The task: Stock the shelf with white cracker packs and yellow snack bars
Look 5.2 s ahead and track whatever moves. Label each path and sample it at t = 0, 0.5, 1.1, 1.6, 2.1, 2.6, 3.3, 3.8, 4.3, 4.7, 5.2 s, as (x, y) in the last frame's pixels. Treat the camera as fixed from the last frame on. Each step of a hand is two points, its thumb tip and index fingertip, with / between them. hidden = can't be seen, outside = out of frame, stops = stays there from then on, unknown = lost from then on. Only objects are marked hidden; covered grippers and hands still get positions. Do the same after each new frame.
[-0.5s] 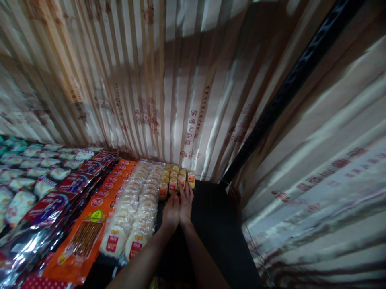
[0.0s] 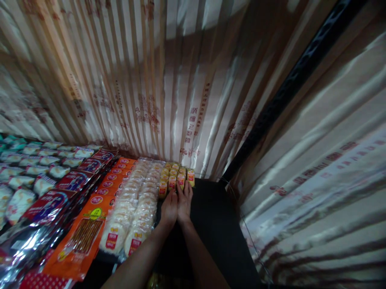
yellow snack bar with red label: hidden hidden hidden hidden hidden outside outside outside (171, 257) (176, 234) (175, 201)
left hand: (173, 194)/(175, 190) (174, 217)/(175, 209) outside unknown
right hand: (177, 194)/(176, 183) (181, 201)/(181, 190) outside outside outside outside outside outside/(166, 276) (175, 274)/(175, 256) (178, 245)/(178, 236) (177, 208)/(176, 205)

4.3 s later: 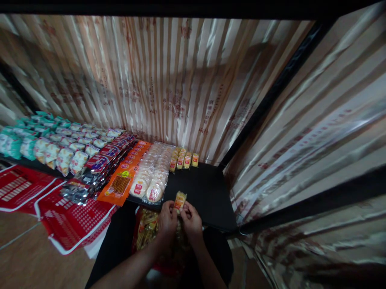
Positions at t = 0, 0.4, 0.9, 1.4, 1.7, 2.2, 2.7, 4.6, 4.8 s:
yellow snack bar with red label: (179, 201) (183, 191) (183, 173) (181, 166) (181, 165) (180, 165) stops
left hand: (174, 209)/(175, 205) (180, 198)/(178, 192) (183, 180)/(182, 176) (182, 173)/(180, 170) (181, 172)/(179, 169) (181, 173)/(180, 169) (181, 175)/(181, 171) unknown
right hand: (182, 209)/(181, 203) (184, 196)/(184, 193) (184, 177)/(184, 176) (183, 171)/(182, 170) (183, 170)/(184, 165) (183, 175)/(183, 165) (184, 177)/(183, 169) (159, 244)/(158, 245) (158, 238)/(159, 239)

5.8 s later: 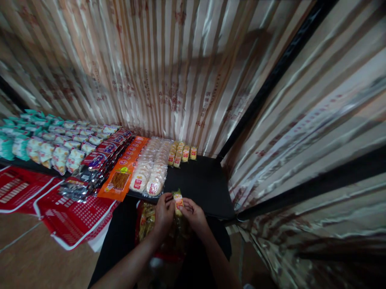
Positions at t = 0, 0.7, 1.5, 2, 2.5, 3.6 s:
yellow snack bar with red label: (179, 202) (188, 180) (188, 160) (185, 160) stops
left hand: (173, 201)/(173, 196) (184, 185)/(185, 180) (189, 166)/(189, 162) (187, 164)/(187, 162) (188, 163)/(188, 163) (181, 193)/(184, 191)
right hand: (179, 207)/(179, 201) (190, 184)/(190, 182) (190, 163)/(190, 161) (188, 161)/(188, 159) (188, 161)/(188, 159) (183, 193)/(180, 187)

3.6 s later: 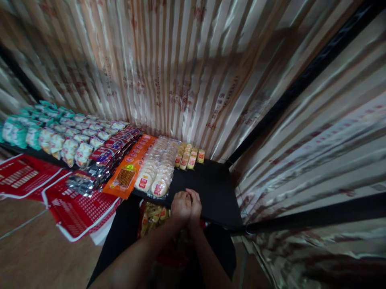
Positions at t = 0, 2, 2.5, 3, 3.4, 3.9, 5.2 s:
yellow snack bar with red label: hidden hidden (154, 216) (165, 212) (179, 199) (184, 183) (179, 161)
left hand: (187, 197)/(190, 196) (154, 217)/(155, 212) (154, 224)/(156, 219) unknown
right hand: (189, 198)/(186, 191) (162, 214)/(158, 208) (162, 223)/(159, 215) (169, 218)/(168, 210) (180, 205)/(179, 200) (186, 186)/(186, 183) (182, 169)/(180, 168)

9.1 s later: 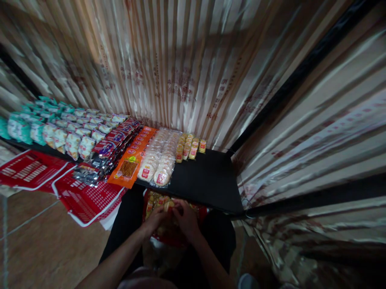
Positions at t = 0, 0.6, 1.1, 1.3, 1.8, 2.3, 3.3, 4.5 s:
yellow snack bar with red label: (169, 206) (175, 203) (188, 185) (190, 179) (190, 167) (189, 159) (187, 157) (187, 155)
right hand: (176, 208)/(173, 202) (183, 210)/(174, 196) (188, 190)/(187, 185) (189, 184)/(188, 181) (191, 171)/(191, 169) (190, 162)/(191, 160) (188, 159)/(191, 154) (188, 159)/(189, 158)

